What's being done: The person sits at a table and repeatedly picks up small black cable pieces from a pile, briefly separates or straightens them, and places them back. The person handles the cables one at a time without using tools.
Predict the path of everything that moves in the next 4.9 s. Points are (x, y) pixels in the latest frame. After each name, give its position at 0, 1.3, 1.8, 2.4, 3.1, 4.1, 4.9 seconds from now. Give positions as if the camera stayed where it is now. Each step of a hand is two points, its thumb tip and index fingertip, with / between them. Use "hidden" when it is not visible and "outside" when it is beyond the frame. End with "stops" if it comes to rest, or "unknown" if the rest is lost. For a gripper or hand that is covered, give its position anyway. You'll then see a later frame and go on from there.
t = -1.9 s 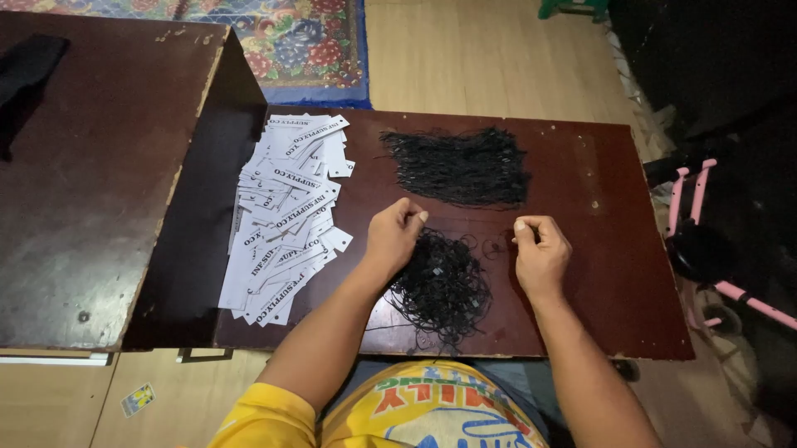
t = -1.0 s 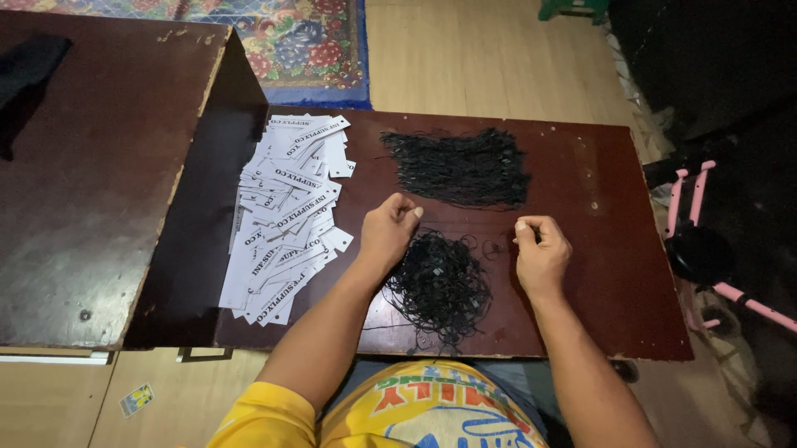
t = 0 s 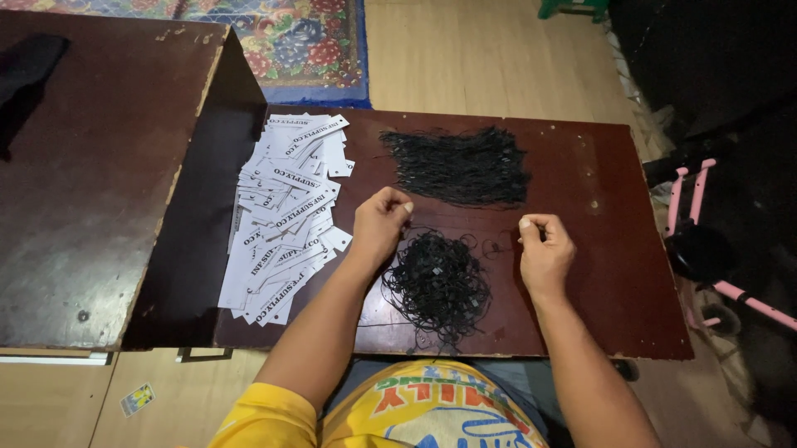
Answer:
left hand: (409, 206)/(409, 207) (409, 209)/(413, 206) (410, 206)/(411, 204) (391, 206)/(400, 194) (440, 233)/(430, 225) (445, 238)/(439, 219) (448, 246)/(429, 237)
right hand: (525, 220)/(524, 221) (523, 221)/(526, 219) (521, 220)/(525, 218) (540, 223)/(539, 218) (513, 232)/(507, 224) (493, 238)/(495, 222) (489, 245)/(493, 244)

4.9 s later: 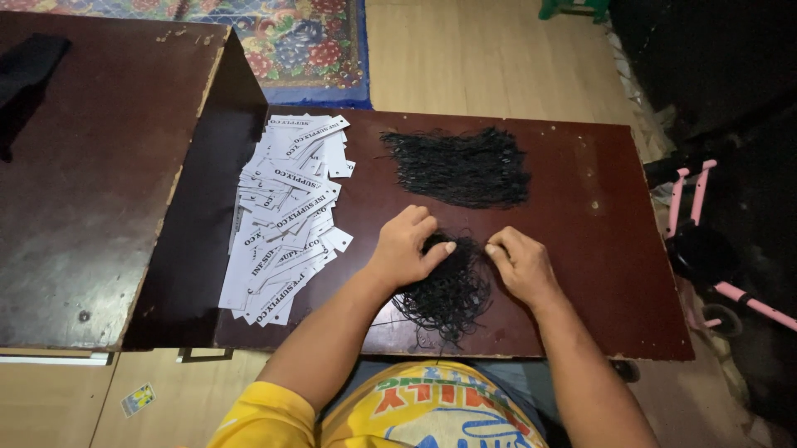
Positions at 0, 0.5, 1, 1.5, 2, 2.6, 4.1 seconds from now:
left hand: (449, 247)/(429, 238) (461, 265)/(456, 232) (472, 280)/(483, 225) (465, 253)/(459, 250) (460, 250)/(453, 248) (463, 250)/(456, 247) (461, 251)/(464, 210)
right hand: (490, 245)/(494, 244) (493, 242)/(489, 235) (474, 257)/(472, 252) (484, 247)/(485, 240) (485, 244)/(486, 238) (486, 242)/(483, 235) (490, 249)/(484, 243)

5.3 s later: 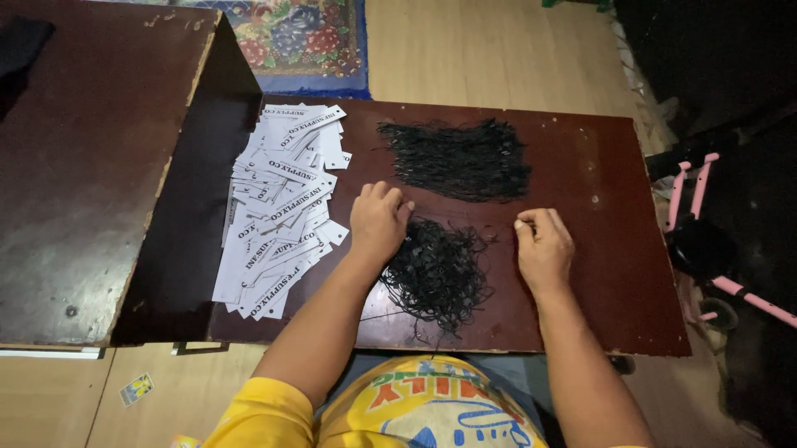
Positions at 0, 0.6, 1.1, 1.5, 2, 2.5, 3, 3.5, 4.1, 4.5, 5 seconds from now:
left hand: (411, 204)/(401, 205) (393, 196)/(391, 192) (408, 211)/(410, 196) (415, 211)/(408, 184) (433, 220)/(430, 192) (437, 229)/(435, 212) (433, 233)/(418, 229) (424, 228)/(417, 227) (426, 236)/(421, 229) stops
right hand: (520, 220)/(523, 217) (537, 216)/(534, 207) (514, 226)/(507, 215) (505, 223)/(512, 203) (480, 241)/(483, 212) (484, 249)/(483, 231) stops

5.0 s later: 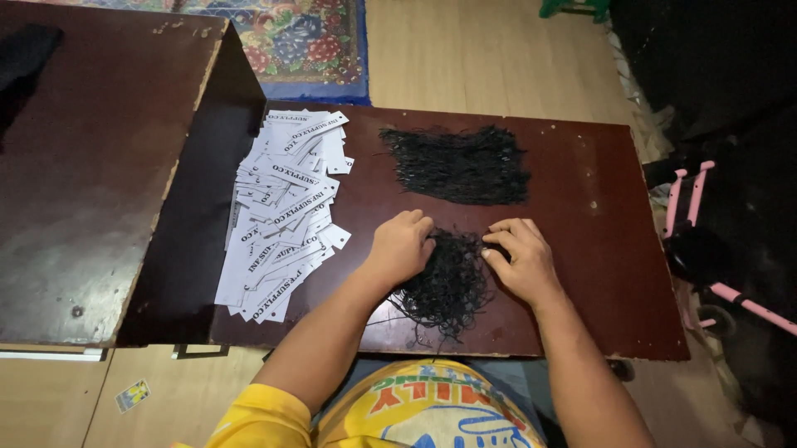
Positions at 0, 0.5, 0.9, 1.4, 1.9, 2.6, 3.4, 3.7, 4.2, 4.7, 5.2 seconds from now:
left hand: (431, 242)/(426, 235) (448, 256)/(449, 249) (457, 256)/(465, 233) (456, 257)/(463, 243) (458, 262)/(455, 256) (459, 260)/(454, 257) (449, 255)/(446, 252) (448, 253)/(443, 251) (448, 246)/(442, 244) (435, 247)/(439, 241) (467, 278)/(473, 248)
right hand: (486, 251)/(488, 239) (478, 252)/(477, 243) (462, 260)/(465, 251) (469, 254)/(471, 250) (466, 254)/(470, 253) (463, 259)/(467, 253) (474, 254)/(471, 248) (474, 255)/(477, 249) (479, 258)/(482, 253) (486, 250)/(487, 247) (474, 259)/(474, 255)

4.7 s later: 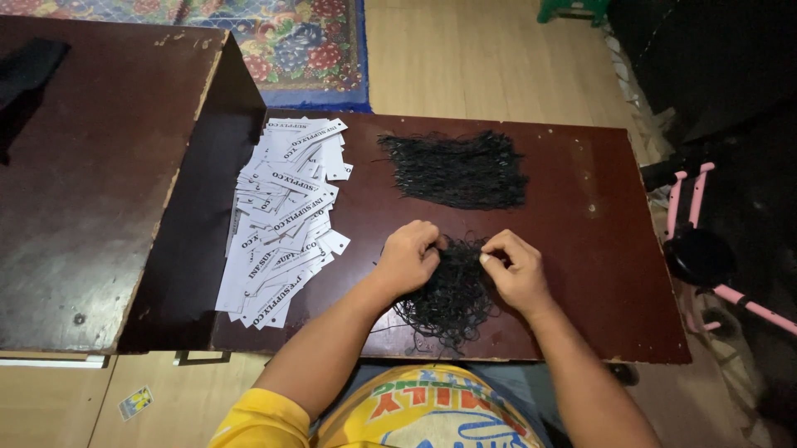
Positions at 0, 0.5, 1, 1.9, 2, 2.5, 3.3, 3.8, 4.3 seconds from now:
thin black cable piece: (464, 246) (471, 245) (477, 244) (479, 243) (478, 243) (478, 242) (476, 240) stops
left hand: (434, 251)/(439, 245) (467, 281)/(472, 252) (450, 256)/(446, 255) (446, 256)/(442, 248) (446, 256)/(442, 246) (441, 250)/(440, 246) (442, 250)/(431, 243) (447, 249)/(433, 244) (440, 242)/(442, 242)
right hand: (485, 254)/(486, 250) (473, 263)/(473, 259) (506, 237)/(506, 231) (517, 230)/(514, 227) stops

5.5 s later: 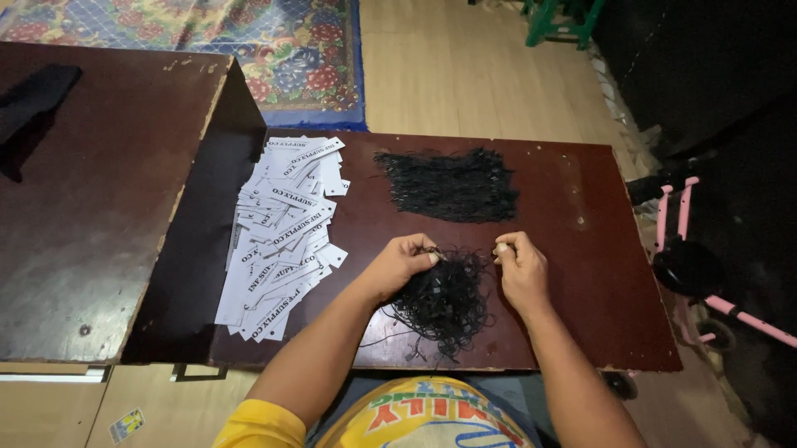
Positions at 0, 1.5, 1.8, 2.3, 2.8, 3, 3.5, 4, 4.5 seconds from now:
right hand: (501, 243)/(499, 242) (518, 238)/(515, 236) (519, 238)/(516, 237) (522, 237)/(519, 235) (515, 239)/(512, 238) (512, 240)/(508, 238) (517, 241)/(516, 239) stops

